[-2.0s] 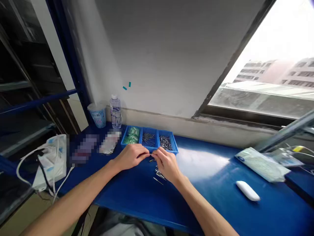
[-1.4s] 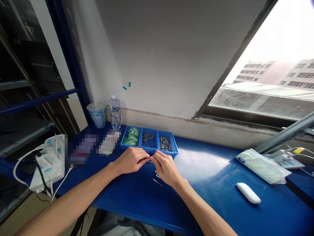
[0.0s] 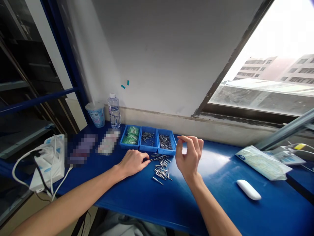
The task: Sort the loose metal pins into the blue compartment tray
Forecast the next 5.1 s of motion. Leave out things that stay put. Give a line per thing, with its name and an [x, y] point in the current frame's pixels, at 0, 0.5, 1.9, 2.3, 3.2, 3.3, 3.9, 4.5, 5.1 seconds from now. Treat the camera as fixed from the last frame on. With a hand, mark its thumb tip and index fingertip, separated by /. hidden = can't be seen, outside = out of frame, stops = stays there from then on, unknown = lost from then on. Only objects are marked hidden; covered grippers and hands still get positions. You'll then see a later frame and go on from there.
silver metal pin: [153, 160] [152, 157] [150, 155] [151, 155] [152, 153] [151, 154] [150, 155] [169, 141] hidden
left hand: [149, 161]/[149, 160] [147, 157]/[147, 158] [148, 156]/[149, 158] [149, 156]/[150, 157] [149, 153]/[148, 155] [148, 153]/[149, 156] [149, 153]/[149, 157] [151, 163]/[153, 160] [148, 153]/[147, 154]
right hand: [181, 140]/[177, 139] [157, 152]/[154, 154] [152, 156]/[151, 156] [154, 156]/[152, 158] [157, 151]/[154, 156] [157, 152]/[153, 156] [155, 152]/[150, 157] [171, 140]/[169, 142] [152, 157]/[151, 159]

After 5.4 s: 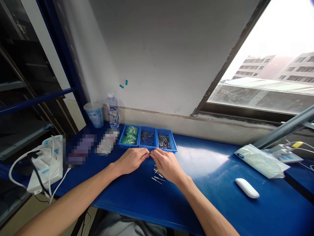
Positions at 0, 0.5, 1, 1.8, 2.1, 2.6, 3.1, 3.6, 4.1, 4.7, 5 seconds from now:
silver metal pin: [149, 154] [149, 154] [154, 154] [160, 150] [181, 130] hidden hidden hidden hidden hidden hidden
silver metal pin: hidden hidden hidden hidden hidden [154, 158] [153, 159] [151, 155] [150, 153] stops
left hand: [148, 154]/[149, 158] [147, 153]/[147, 156] [154, 158]/[152, 161] [145, 150]/[145, 153] [149, 153]/[150, 151] [150, 156]/[149, 156] [147, 159]/[147, 158] [148, 155]/[147, 156] stops
right hand: [152, 153]/[150, 158] [154, 152]/[150, 156] [155, 150]/[160, 163] [166, 150]/[158, 152] [187, 136]/[185, 130] [164, 147]/[159, 149] [157, 153]/[153, 155] [155, 153]/[153, 157] [152, 154]/[151, 156] stops

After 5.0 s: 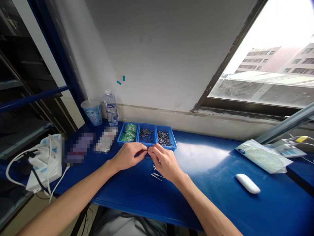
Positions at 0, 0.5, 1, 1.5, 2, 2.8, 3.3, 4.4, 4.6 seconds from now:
right hand: [151, 151]/[148, 153] [151, 151]/[148, 153] [150, 151]/[148, 153] [150, 152]/[148, 152] [160, 148]/[157, 154] [156, 152]/[153, 155] [154, 154]/[152, 156] [151, 154]/[151, 158] [154, 152]/[152, 157]

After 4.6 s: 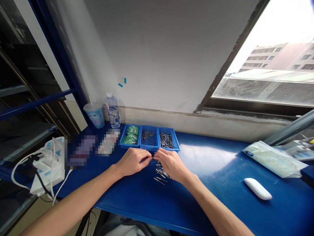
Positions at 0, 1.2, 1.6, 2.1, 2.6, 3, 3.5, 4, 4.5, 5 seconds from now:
silver metal pin: [159, 181] [160, 183] [156, 164] [154, 158] [151, 158] [153, 157] [151, 157] [165, 147] hidden hidden
silver metal pin: hidden hidden hidden hidden hidden hidden hidden hidden [161, 176] [156, 165]
left hand: [151, 158]/[152, 160] [156, 179]/[156, 179] [153, 164]/[152, 164] [151, 159]/[153, 157] [149, 159]/[150, 161] [150, 158]/[150, 159] [150, 157]/[152, 159] [148, 152]/[148, 156] [159, 180]/[159, 176] [154, 165]/[152, 164]
right hand: [156, 154]/[155, 160] [163, 153]/[162, 158] [157, 158]/[158, 161] [155, 158]/[157, 164] [150, 161]/[151, 159] [155, 158]/[154, 162] [154, 158]/[152, 161] [171, 148]/[166, 150] [165, 147]/[163, 144] [157, 157]/[156, 159]

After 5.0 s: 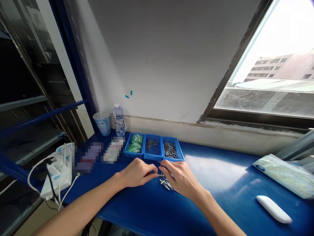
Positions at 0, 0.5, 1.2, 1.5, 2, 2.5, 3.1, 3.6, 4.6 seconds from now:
silver metal pin: [160, 175] [157, 165] [155, 167] [155, 168] [154, 163] [155, 163] [154, 161] [154, 160] hidden
left hand: [157, 174]/[156, 173] [156, 168]/[156, 164] [155, 168]/[156, 169] [152, 169]/[154, 171] [151, 166]/[153, 167] [150, 165]/[154, 164] [152, 163]/[154, 164] [152, 160]/[152, 162] [164, 189]/[159, 182]

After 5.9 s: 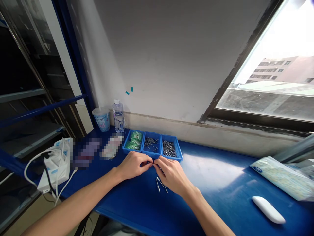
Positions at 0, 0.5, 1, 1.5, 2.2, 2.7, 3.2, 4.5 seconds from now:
silver metal pin: [153, 163] [152, 162] [153, 162] [155, 159] [171, 151] hidden hidden hidden
silver metal pin: [158, 186] [158, 186] [158, 186] [158, 186] [156, 187] [154, 168] [152, 164] [152, 163]
left hand: [152, 164]/[154, 164] [150, 163]/[151, 163] [151, 164]/[151, 166] [151, 160]/[149, 163] [154, 183]/[156, 186] [151, 169]/[152, 170] [151, 165]/[152, 167] [149, 164]/[148, 169]
right hand: [156, 163]/[155, 168] [154, 163]/[152, 165] [155, 163]/[152, 165] [162, 159]/[158, 162] [173, 151]/[175, 157] [156, 167]/[156, 168] [156, 164]/[153, 168] [154, 164]/[153, 167]

